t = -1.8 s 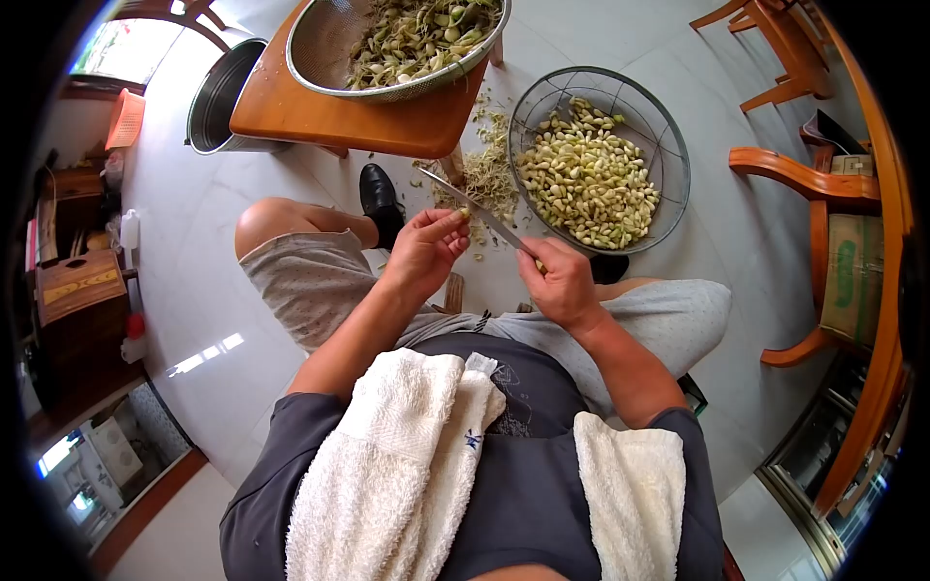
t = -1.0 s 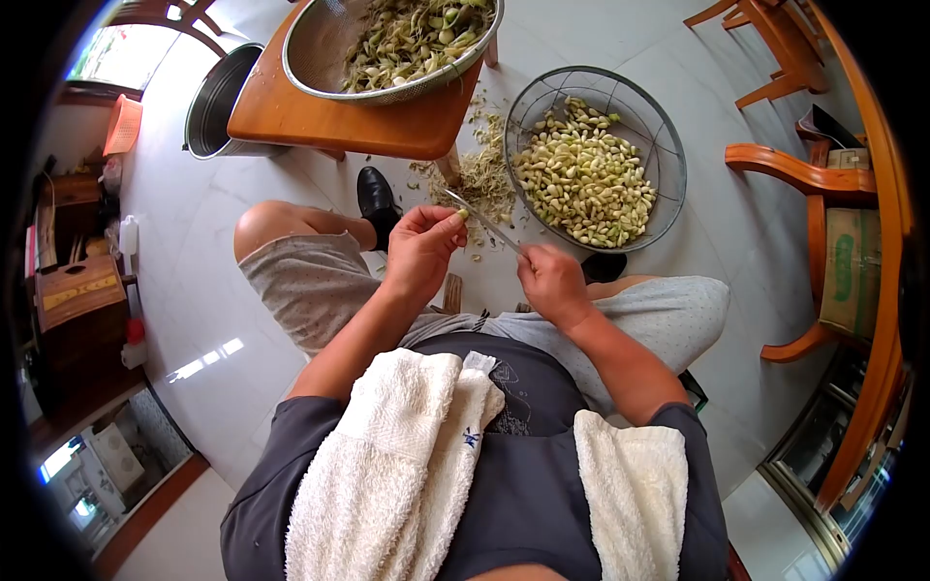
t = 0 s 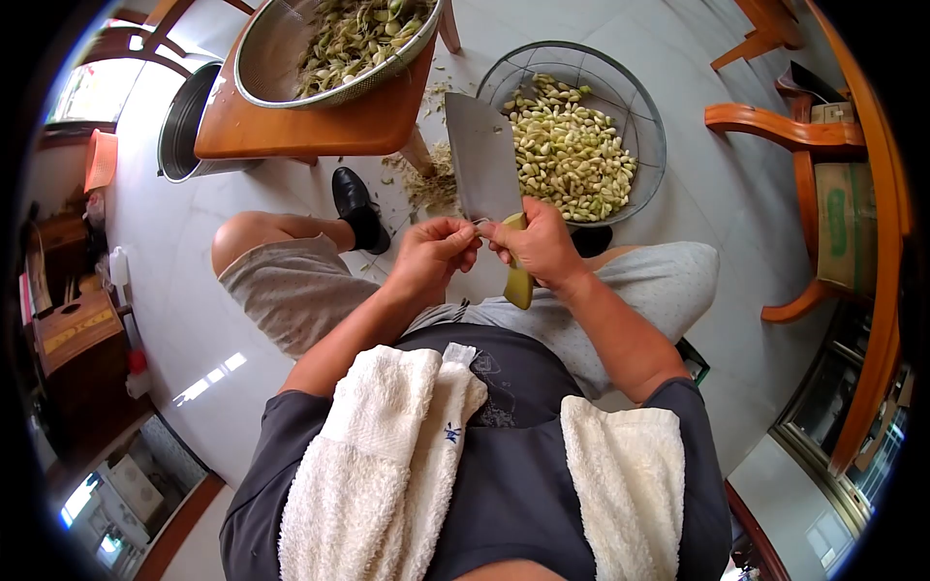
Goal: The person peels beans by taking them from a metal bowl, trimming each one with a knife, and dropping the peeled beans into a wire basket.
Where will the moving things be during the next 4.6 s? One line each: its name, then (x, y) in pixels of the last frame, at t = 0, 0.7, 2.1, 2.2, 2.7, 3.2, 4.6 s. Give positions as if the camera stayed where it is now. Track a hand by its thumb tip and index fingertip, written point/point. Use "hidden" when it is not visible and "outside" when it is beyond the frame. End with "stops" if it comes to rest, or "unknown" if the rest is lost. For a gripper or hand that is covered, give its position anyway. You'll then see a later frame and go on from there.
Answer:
steel kitchen cleaver: (490, 183) (601, 127) (512, 137) (521, 128) (424, 218) (424, 218) (441, 198)
small pale green bean: hidden hidden (265, 34) (272, 67) (402, 187) (401, 187) (400, 197)
left hand: (469, 228)/(475, 232) (434, 213)/(424, 219) (261, 41)/(273, 37) (263, 79)/(276, 69) (398, 203)/(402, 183) (402, 205)/(412, 189) (398, 199)/(392, 195)
right hand: (484, 227)/(491, 224) (582, 148)/(594, 161) (523, 174)/(522, 173) (526, 173)/(523, 165) (484, 232)/(464, 204) (484, 234)/(467, 203) (481, 230)/(475, 212)

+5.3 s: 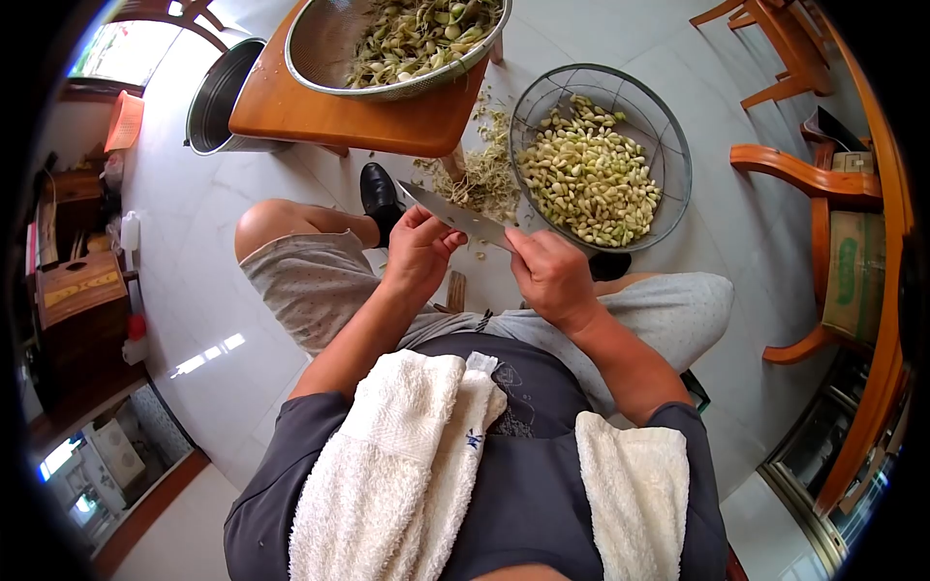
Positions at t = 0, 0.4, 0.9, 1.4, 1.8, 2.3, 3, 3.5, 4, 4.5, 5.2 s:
steel kitchen cleaver: (474, 224) (474, 225) (494, 201) (474, 224) (518, 238) (515, 256) (511, 260) (515, 253) (545, 203) (499, 217) (490, 223)
small pale green bean: hidden hidden hidden hidden hidden hidden hidden (338, 9) (409, 144) hidden hidden
left hand: (448, 211)/(442, 208) (451, 218)/(446, 210) (450, 216)/(445, 213) (454, 219)/(447, 219) (447, 221)/(446, 215) (578, 164)/(561, 133) (369, 28)/(363, 35) (328, 15)/(345, 5) (391, 159)/(414, 136) (466, 212)/(470, 208) (469, 220)/(473, 218)
right hand: (520, 254)/(511, 232) (521, 250)/(514, 230) (530, 240)/(527, 225) (513, 252)/(511, 236) (546, 262)/(550, 259) (543, 271)/(542, 272) (544, 276)/(537, 274) (546, 270)/(541, 267) (562, 239)/(562, 232) (543, 251)/(540, 228) (537, 254)/(533, 229)

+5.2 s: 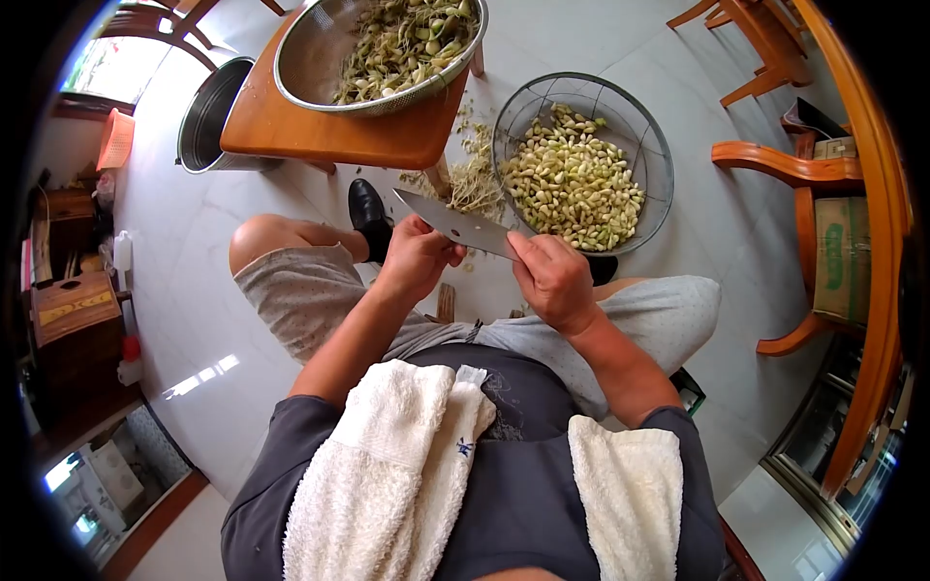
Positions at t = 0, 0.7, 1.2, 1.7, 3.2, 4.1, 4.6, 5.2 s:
steel kitchen cleaver: (474, 231) (506, 222) (496, 211) (481, 219) (492, 260) (503, 218) (480, 205) (494, 232)
small pale green bean: hidden hidden hidden hidden hidden (330, 87) (452, 203) (441, 208)
left hand: (453, 229)/(457, 227) (436, 214)/(450, 205) (436, 211)/(437, 203) (442, 214)/(441, 207) (379, 32)/(362, 41) (329, 94)/(322, 103) (456, 211)/(447, 204) (443, 217)/(440, 210)
right hand: (521, 259)/(515, 235) (526, 252)/(534, 252) (526, 248)/(526, 237) (517, 253)/(514, 240) (523, 280)/(524, 277) (530, 251)/(531, 250) (525, 243)/(521, 230) (526, 256)/(527, 256)

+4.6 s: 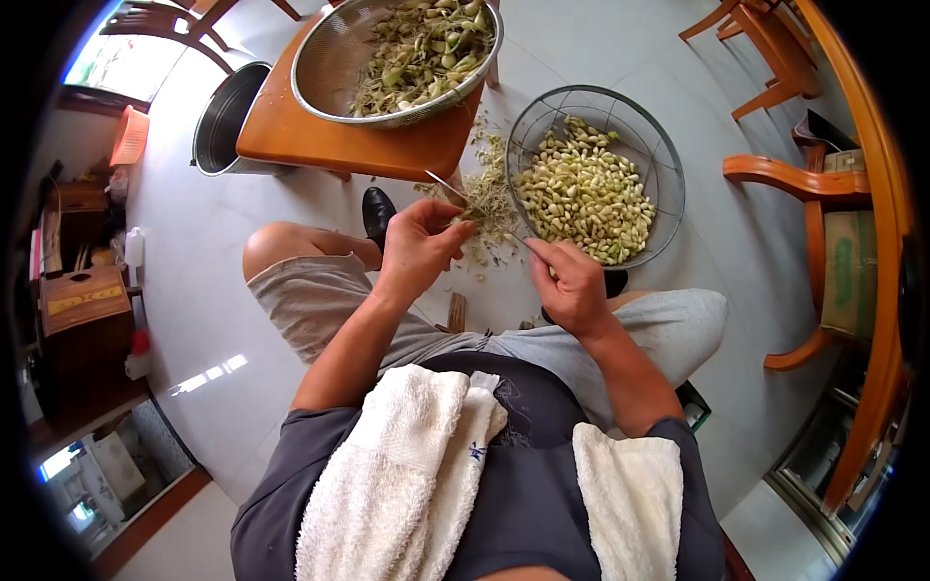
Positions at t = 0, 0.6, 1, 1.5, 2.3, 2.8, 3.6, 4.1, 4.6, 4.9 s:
steel kitchen cleaver: (494, 219) (507, 246) (515, 231) (510, 228) (489, 241) (521, 253) (501, 266) (504, 259) (510, 221) (485, 233)
small pale green bean: (466, 216) (455, 221) (441, 208) (456, 214) (461, 229) (464, 239) hidden hidden hidden hidden
small pale green bean: hidden hidden hidden hidden hidden hidden hidden hidden (437, 205) (460, 224)
left hand: (471, 225)/(461, 217) (457, 230)/(454, 223) (435, 217)/(440, 208) (448, 215)/(448, 206) (463, 228)/(460, 226) (451, 242)/(456, 234) (371, 52)/(359, 66) (350, 50)/(345, 48) (435, 210)/(430, 208) (461, 229)/(452, 224)
right hand: (537, 258)/(533, 245) (537, 270)/(539, 270) (540, 266)/(547, 266) (537, 266)/(536, 259) (529, 273)/(525, 253) (548, 278)/(553, 282) (534, 287)/(536, 288) (537, 281)/(538, 283) (542, 262)/(536, 249) (529, 266)/(523, 250)

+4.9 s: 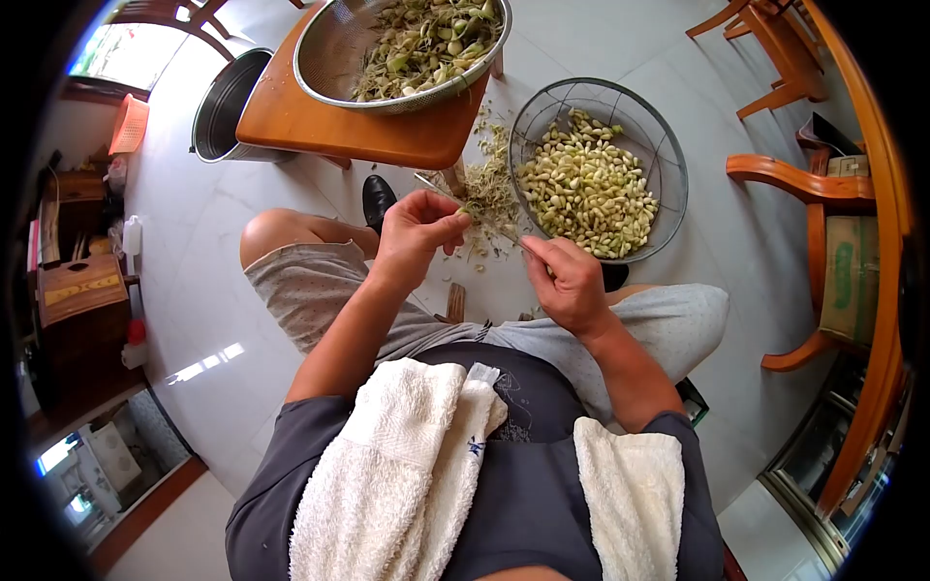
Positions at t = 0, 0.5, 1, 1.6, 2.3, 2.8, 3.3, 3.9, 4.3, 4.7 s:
steel kitchen cleaver: (488, 222) (510, 234) (522, 210) (490, 227) (489, 233) (525, 249) (513, 257) (505, 256) (503, 221) (480, 235)
small pale green bean: (464, 212) (461, 215) (446, 205) hidden hidden (502, 205) hidden hidden hidden hidden
left hand: (464, 217)/(455, 213) (458, 218)/(457, 210) (435, 207)/(442, 201) (464, 218)/(462, 214) (463, 219)/(462, 213) (489, 205)/(495, 200) (423, 39)/(421, 42) (361, 54)/(358, 56) (364, 122)/(370, 124) (447, 227)/(447, 223)
right hand: (533, 257)/(527, 240) (542, 264)/(542, 260) (547, 250)/(545, 242) (535, 265)/(530, 241) (535, 268)/(529, 245) (545, 271)/(551, 277) (540, 279)/(543, 281) (538, 277)/(539, 281) (540, 260)/(536, 249) (534, 260)/(524, 234)

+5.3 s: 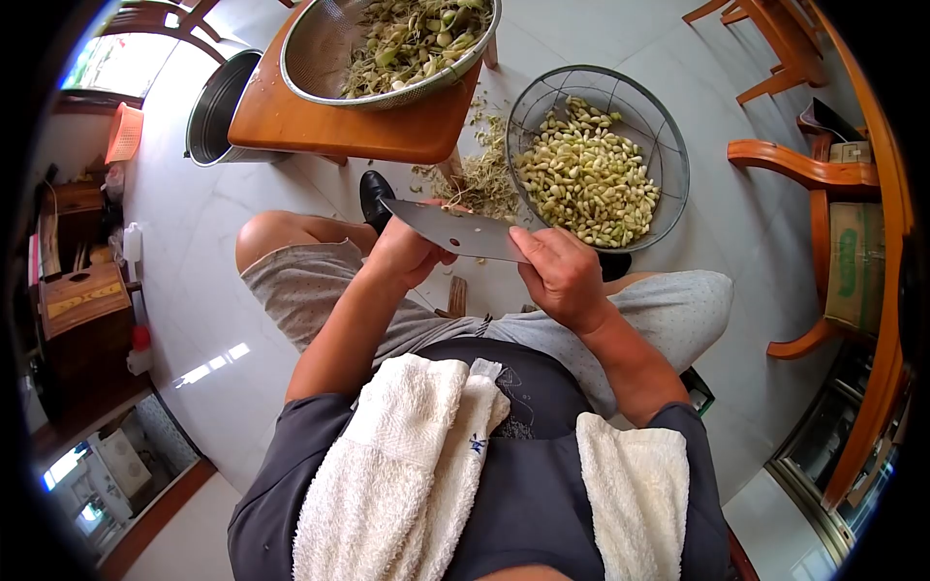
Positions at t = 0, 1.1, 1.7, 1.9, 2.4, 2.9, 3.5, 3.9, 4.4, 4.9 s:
steel kitchen cleaver: (471, 235) (506, 206) (502, 215) (522, 199) (522, 241) (507, 244) (509, 233) (517, 192) (490, 214) (520, 211)
small pale green bean: hidden (443, 189) (455, 207) (454, 207) hidden hidden hidden hidden hidden hidden
small pale green bean: hidden hidden hidden hidden hidden hidden (346, 26) (384, 131) (423, 165) (458, 196)
left hand: (450, 205)/(463, 212) (440, 191)/(441, 184) (450, 206)/(453, 198) (446, 207)/(451, 197) (526, 100)/(508, 91) (371, 40)/(359, 48) (345, 23)/(340, 21) (378, 139)/(376, 126) (460, 202)/(465, 194) (445, 197)/(455, 185)
right hand: (527, 259)/(517, 231) (535, 246)/(532, 234) (533, 249)/(533, 249) (545, 239)/(545, 242) (548, 266)/(552, 268) (538, 266)/(541, 270) (540, 258)/(543, 262) (552, 237)/(550, 227) (541, 253)/(536, 224) (550, 248)/(549, 243)

